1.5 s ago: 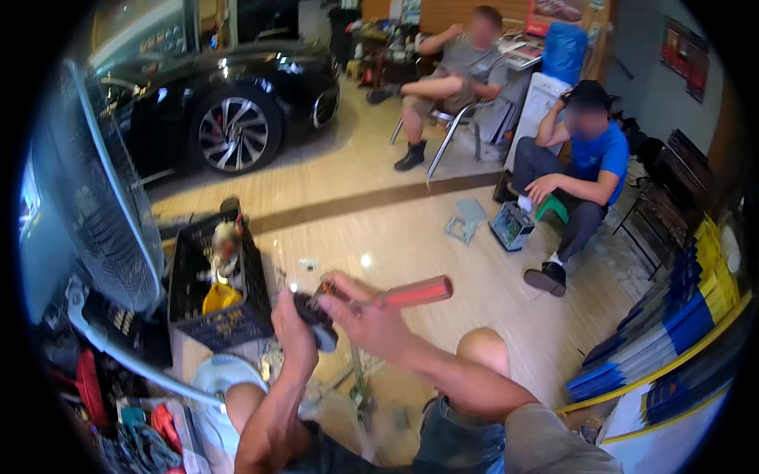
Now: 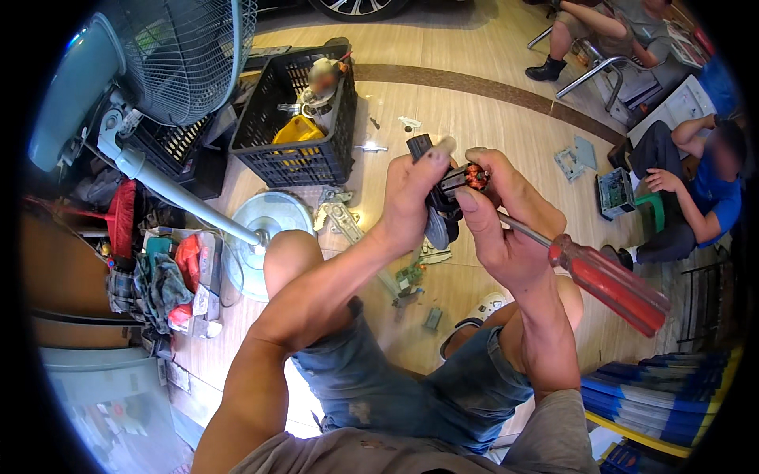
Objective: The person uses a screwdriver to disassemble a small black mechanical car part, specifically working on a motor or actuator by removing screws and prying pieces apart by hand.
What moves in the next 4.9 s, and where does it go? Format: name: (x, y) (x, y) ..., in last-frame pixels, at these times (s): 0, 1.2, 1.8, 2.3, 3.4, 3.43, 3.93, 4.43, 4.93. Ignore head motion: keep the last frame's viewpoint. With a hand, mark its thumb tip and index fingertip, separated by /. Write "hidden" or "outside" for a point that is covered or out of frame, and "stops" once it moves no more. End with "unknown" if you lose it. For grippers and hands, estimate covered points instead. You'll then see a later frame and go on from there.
red-handled screwdriver: (567, 255) (554, 206) (494, 185) (496, 176) (520, 182) (519, 181) (490, 162) (483, 177) (493, 147)
small black motor assembly with copper-wound rotor: (444, 196) (439, 198) (424, 195) (419, 195) (434, 219) (434, 219) (416, 200) (416, 193) (420, 180)
left hand: (429, 140)/(455, 179) (425, 153)/(459, 170) (408, 154)/(426, 151) (400, 155)/(429, 162) (433, 163)/(447, 187) (433, 163)/(447, 187) (406, 153)/(427, 175) (397, 157)/(428, 159) (402, 143)/(428, 149)
right hand: (458, 192)/(471, 152) (448, 189)/(459, 150) (431, 180)/(437, 148) (429, 178)/(434, 155) (455, 184)/(460, 165) (454, 185)/(459, 165) (426, 170)/(423, 159) (422, 177)/(421, 157) (426, 156)/(425, 138)

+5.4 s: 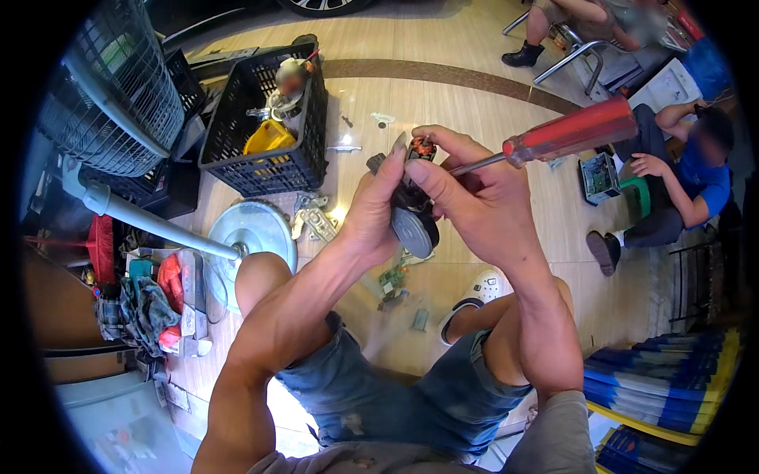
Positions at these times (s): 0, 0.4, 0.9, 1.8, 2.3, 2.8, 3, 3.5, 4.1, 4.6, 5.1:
red-handled screwdriver: (519, 149) (536, 169) (564, 223) (489, 283) (505, 294) (494, 245) (453, 228) (456, 184) (480, 175) (478, 178) (494, 186)
small black motor assembly with copper-wound rotor: (414, 199) (417, 197) (404, 205) (394, 194) (396, 196) (392, 199) (368, 188) (365, 180) (385, 178) (382, 184) (387, 185)
left hand: (392, 141)/(429, 156) (391, 141)/(430, 150) (358, 153)/(417, 187) (355, 152)/(403, 166) (346, 154)/(398, 169) (353, 157)/(398, 173) (343, 162)/(390, 187) (349, 149)/(393, 167) (365, 139)/(392, 160) (362, 145)/(384, 160) (359, 142)/(382, 150)
right hand: (418, 171)/(422, 138) (448, 164)/(443, 149) (461, 196)/(448, 190) (409, 234)/(419, 223) (408, 236)/(420, 224) (415, 213)/(413, 202) (394, 227)/(387, 200) (411, 178)/(406, 194) (424, 159)/(404, 182) (418, 165)/(399, 187) (435, 166)/(411, 183)

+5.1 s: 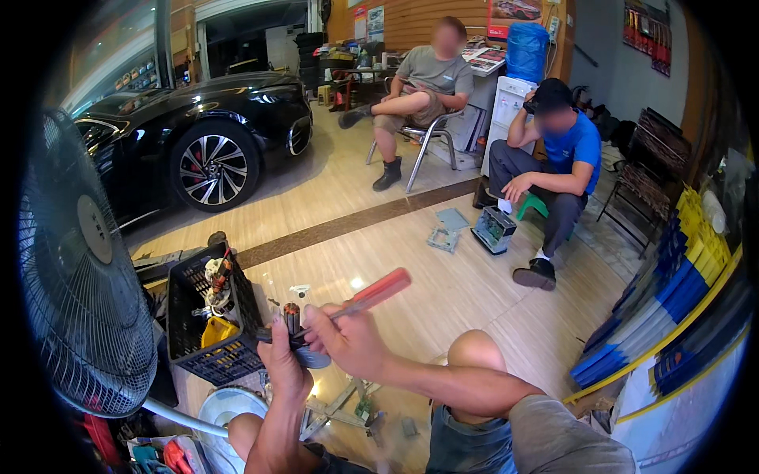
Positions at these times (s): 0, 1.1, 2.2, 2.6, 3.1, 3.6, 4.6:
red-handled screwdriver: (353, 306) (387, 334) (391, 296) (382, 327) (382, 320) (389, 324) (412, 356)
small black motor assembly with copper-wound rotor: (296, 338) (301, 340) (304, 349) (311, 348) (318, 348) (318, 343) (308, 348)
left hand: (265, 317)/(284, 316) (253, 321)/(295, 323) (260, 318)/(306, 331) (276, 316)/(308, 328) (282, 313)/(315, 318) (269, 312)/(307, 324) (249, 322)/(303, 335)
right hand: (307, 313)/(305, 329) (317, 341)/(315, 342) (334, 300)/(330, 313) (317, 328)/(321, 335) (316, 329)/(323, 335) (323, 336)/(329, 334) (338, 349)/(334, 346)

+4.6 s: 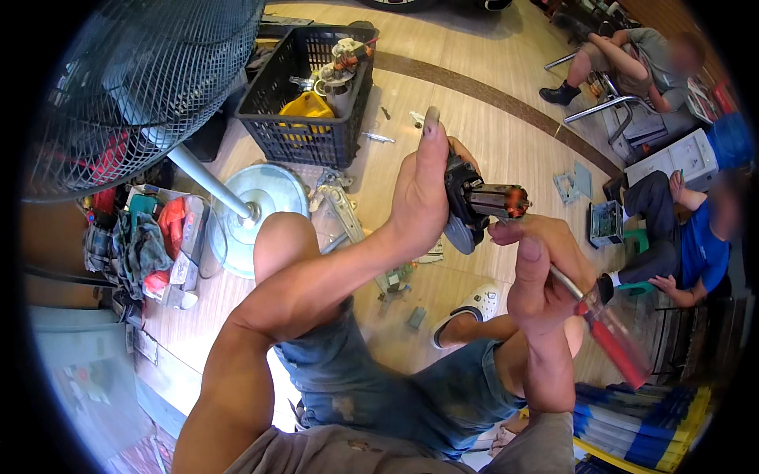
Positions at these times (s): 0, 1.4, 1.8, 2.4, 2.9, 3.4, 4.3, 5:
red-handled screwdriver: (588, 309) (562, 290) (576, 273) (542, 280) (580, 247) (599, 256) (587, 277) (443, 242)
small black motor assembly with copper-wound rotor: (472, 200) (467, 201) (464, 205) (466, 187) (465, 194) (443, 199) (452, 214) (430, 191)
left hand: (427, 118)/(469, 180) (439, 128)/(465, 178) (436, 131)/(463, 182) (437, 121)/(464, 166) (433, 125)/(463, 176) (416, 123)/(445, 173) (431, 131)/(454, 188) (452, 197)/(441, 154)
right hand: (517, 233)/(512, 225) (512, 221)/(504, 221) (510, 219)/(505, 218) (493, 211)/(495, 201) (507, 204)/(503, 192) (519, 211)/(512, 201) (566, 214)/(529, 199) (449, 205)/(480, 227)

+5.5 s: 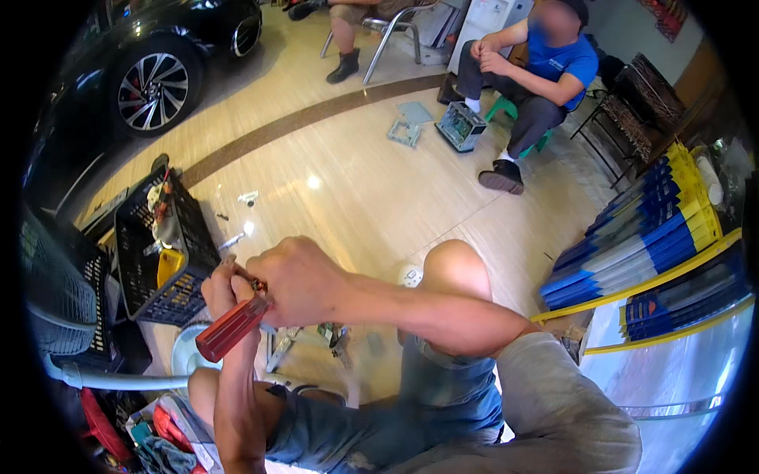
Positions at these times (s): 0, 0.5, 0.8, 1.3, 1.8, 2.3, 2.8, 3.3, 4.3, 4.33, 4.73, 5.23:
red-handled screwdriver: (256, 307) (249, 297) (241, 312) (253, 303) (270, 270) (266, 294) (249, 286) (380, 160) (267, 267) (266, 270) (285, 235) (303, 217)
small black motor assembly with copper-wound rotor: (249, 282) (239, 277) (237, 281) (239, 284) (252, 291) (241, 278) (231, 262) (268, 293) (302, 305) (303, 306) (308, 307) (312, 306)
left hand: (234, 276)/(232, 262) (221, 264)/(218, 258) (218, 269)/(214, 256) (228, 269)/(214, 260) (222, 253)/(235, 267) (229, 254)/(224, 269) (203, 239)/(227, 249) (191, 245)/(269, 272) (240, 243)/(299, 280) (243, 243)/(300, 280) (253, 242)/(312, 280) (261, 238)/(324, 274)
right hand: (248, 292)/(266, 283) (247, 288)/(270, 283) (240, 291)/(259, 281) (247, 293)/(265, 286) (251, 273)/(264, 275) (245, 274)/(261, 274) (243, 286)/(259, 266) (336, 111)/(300, 196) (225, 297)/(272, 294) (224, 302)/(271, 297) (235, 266)/(287, 284) (249, 244)/(292, 277)

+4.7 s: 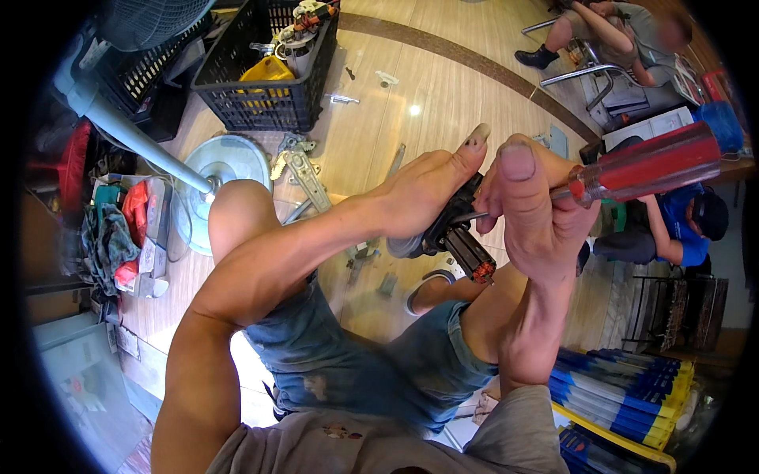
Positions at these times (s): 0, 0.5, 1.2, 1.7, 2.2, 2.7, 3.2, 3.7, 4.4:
red-handled screwdriver: (584, 185) (577, 178) (504, 127) (507, 125) (516, 124) (528, 126) (551, 127) (579, 138) (579, 77)
small black motor assembly with copper-wound rotor: (452, 229) (442, 227) (406, 192) (406, 188) (415, 182) (437, 193) (446, 188) (455, 194) (455, 158)
left hand: (479, 133)/(462, 206) (464, 133)/(470, 210) (421, 108)/(436, 156) (422, 103)/(450, 141) (432, 103)/(458, 127) (456, 126)/(448, 163) (482, 148)/(463, 157) (498, 156)/(484, 166) (500, 117)/(487, 134)
right hand: (514, 152)/(498, 205) (523, 144)/(488, 197) (466, 113)/(435, 158) (468, 109)/(431, 149) (481, 108)/(439, 141) (495, 108)/(456, 114) (528, 107)/(479, 111) (548, 106)/(489, 115) (599, 145)/(549, 119)

